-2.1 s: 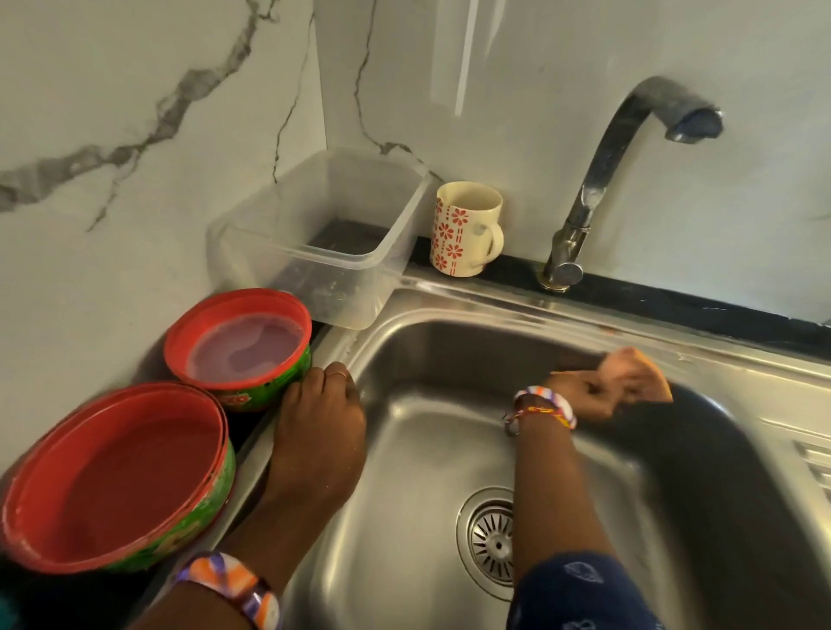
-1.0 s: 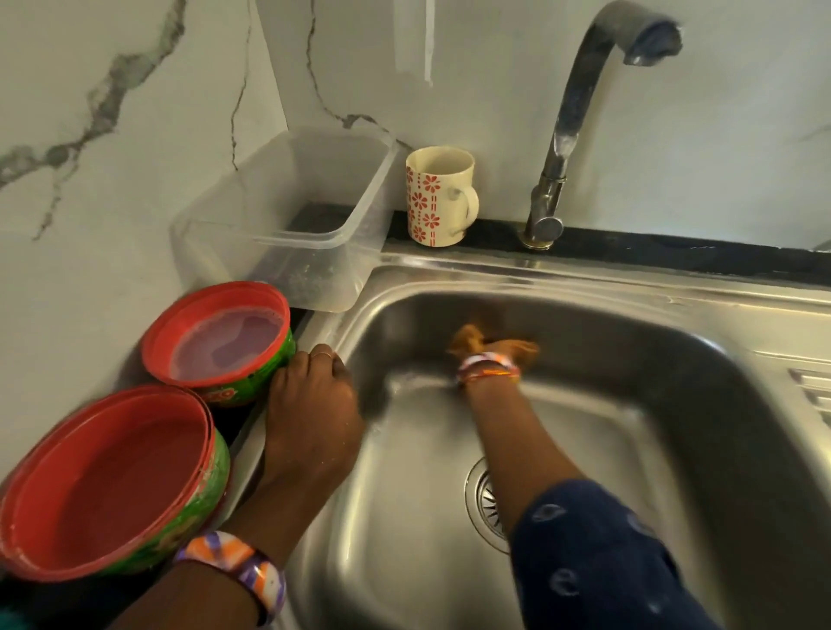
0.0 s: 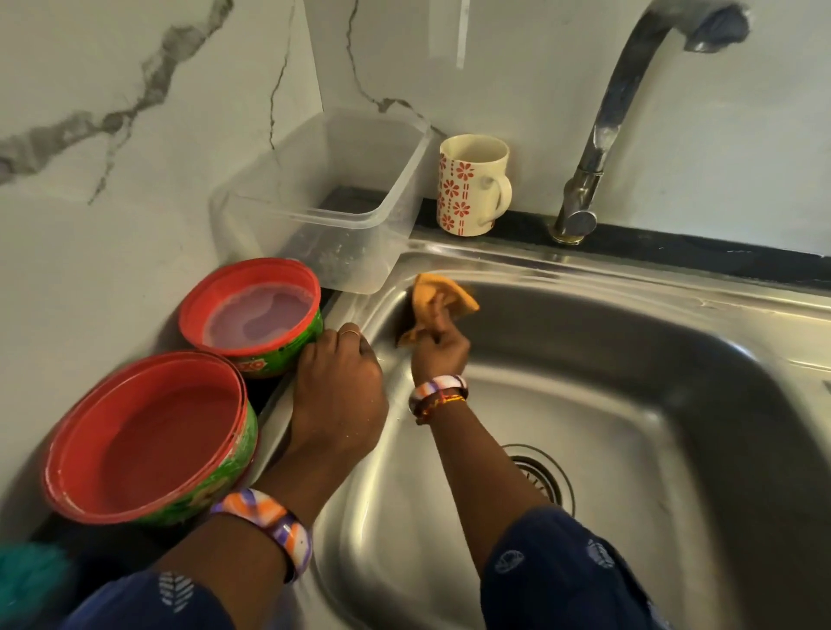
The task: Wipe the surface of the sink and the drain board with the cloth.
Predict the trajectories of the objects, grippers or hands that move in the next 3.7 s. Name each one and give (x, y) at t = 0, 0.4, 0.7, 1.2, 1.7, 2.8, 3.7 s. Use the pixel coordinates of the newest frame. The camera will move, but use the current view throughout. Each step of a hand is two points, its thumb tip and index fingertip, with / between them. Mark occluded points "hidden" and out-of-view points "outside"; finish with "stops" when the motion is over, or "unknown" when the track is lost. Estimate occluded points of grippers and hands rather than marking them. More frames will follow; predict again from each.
orange cleaning cloth: (438, 300) (384, 361) (393, 357) (410, 345) (417, 372) (410, 617) outside
left hand: (353, 395)/(349, 378) (365, 373)/(363, 372) (358, 372)/(362, 360) (361, 369)/(365, 363) (361, 371)/(367, 368) (286, 566)/(273, 509) (286, 568)/(279, 536)
right hand: (413, 341)/(415, 305) (372, 383)/(358, 381) (380, 381)/(372, 380) (404, 380)/(396, 374) (434, 381)/(422, 370) (452, 629)/outside outside

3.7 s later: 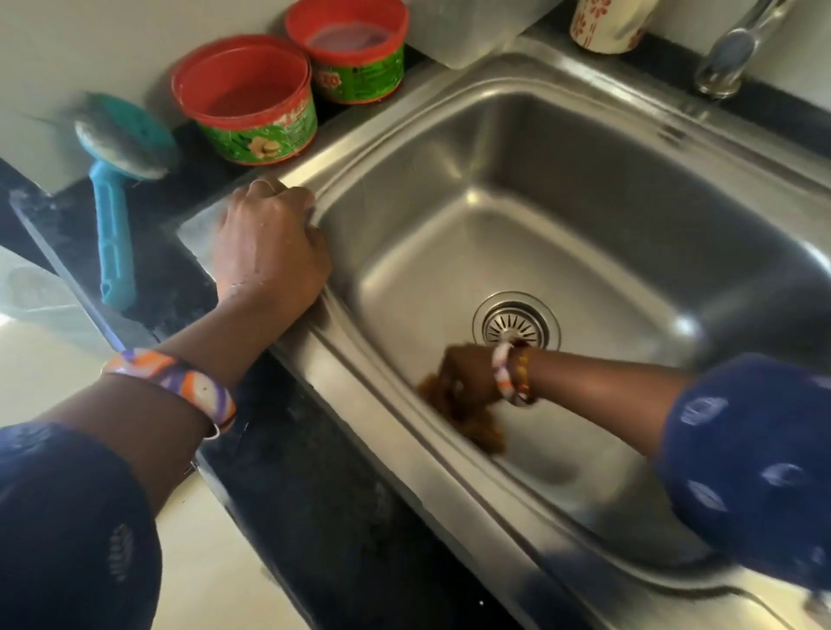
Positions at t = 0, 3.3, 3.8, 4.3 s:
orange cleaning cloth: (462, 416) hidden hidden (639, 371)

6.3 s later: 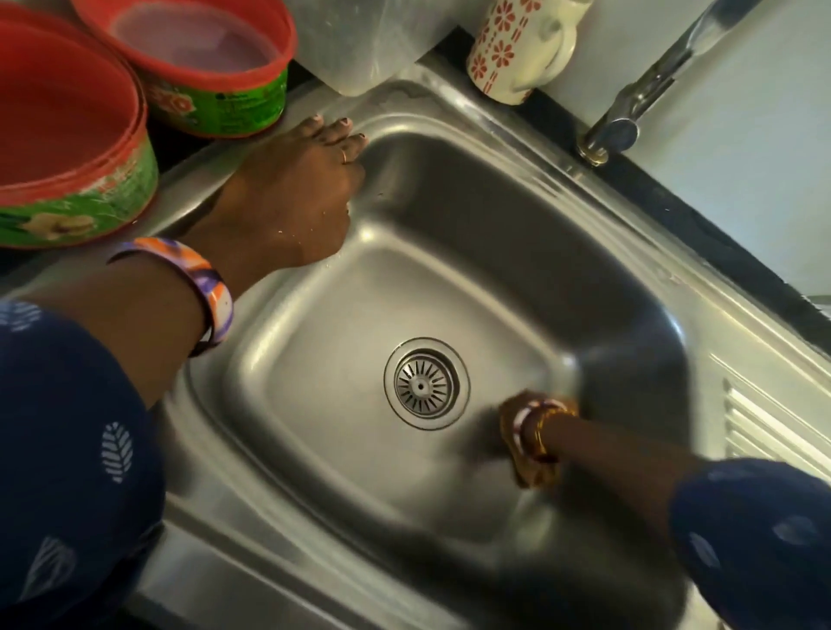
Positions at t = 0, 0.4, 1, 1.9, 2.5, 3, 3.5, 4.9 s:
orange cleaning cloth: (525, 448) (422, 462) (418, 390) (396, 197) (431, 71) (491, 118) (373, 131) (405, 154)
left hand: (339, 190)/(350, 150) (343, 192)/(356, 145) (340, 197)/(355, 158) (327, 196)/(348, 174) (292, 161)/(360, 71) (331, 119)/(356, 16) (313, 109)/(349, 18) (292, 153)/(360, 117)
right hand: (525, 473)/(520, 450) (412, 459)/(425, 477) (427, 391)/(409, 385) (380, 205)/(377, 192) (401, 80)/(405, 89) (524, 103)/(511, 103) (344, 146)/(346, 132) (413, 172)/(407, 149)

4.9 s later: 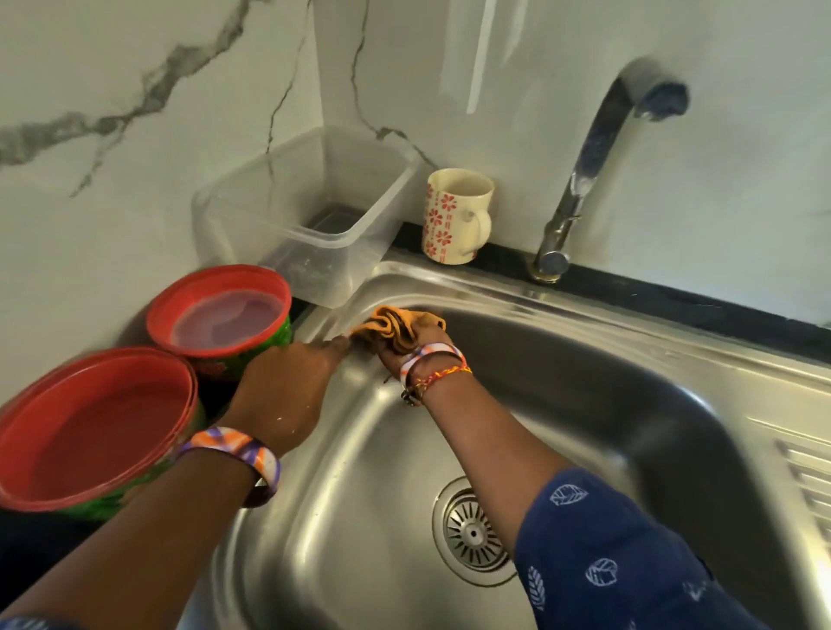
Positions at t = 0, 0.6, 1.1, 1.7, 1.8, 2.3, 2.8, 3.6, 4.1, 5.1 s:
orange cleaning cloth: (395, 326) (527, 294) (371, 292) (254, 556) (297, 607) (442, 412) (322, 478) (373, 613) outside (311, 445)
left hand: (306, 361)/(352, 317) (321, 357)/(358, 306) (296, 354)/(316, 310) (217, 444)/(232, 428) (228, 464)/(248, 431) (265, 488)/(229, 450) (267, 481)/(241, 425) (249, 482)/(225, 446) (222, 478)/(217, 458) (230, 479)/(250, 440)
right hand: (406, 336)/(395, 324) (539, 283)/(537, 302) (372, 290)/(375, 299) (259, 547)/(237, 518) (308, 595)/(279, 578) (454, 378)/(454, 391) (307, 457)/(307, 454) (352, 607)/(317, 591) outside (346, 406)/(335, 402)

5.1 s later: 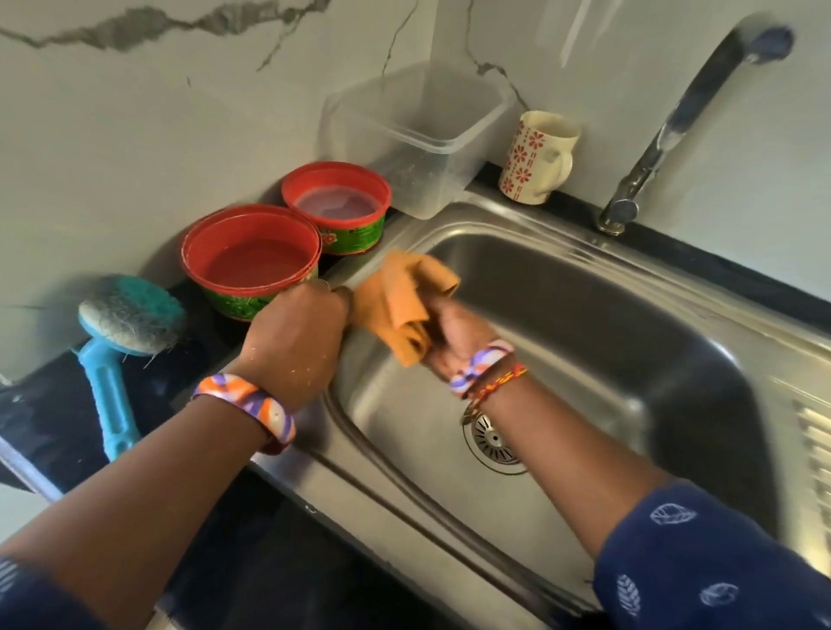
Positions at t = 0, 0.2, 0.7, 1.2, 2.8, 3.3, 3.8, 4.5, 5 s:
orange cleaning cloth: (400, 301) (470, 309) (373, 409) (451, 233) outside (567, 301) (417, 170) stops
blue scrub brush with handle: (109, 357) (109, 357) (109, 357) (109, 357) (109, 357) (109, 357) (109, 357) (98, 348) (190, 196)
left hand: (333, 318)/(346, 297) (332, 323)/(357, 301) (321, 308)/(336, 303) (289, 323)/(308, 317) (690, 599)/(670, 536) (345, 102)/(363, 88) (259, 94)/(276, 74) outside (152, 243)/(151, 286)
right hand: (418, 295)/(413, 286) (469, 302)/(464, 303) (354, 370)/(356, 393) (426, 214)/(427, 218) outside unknown

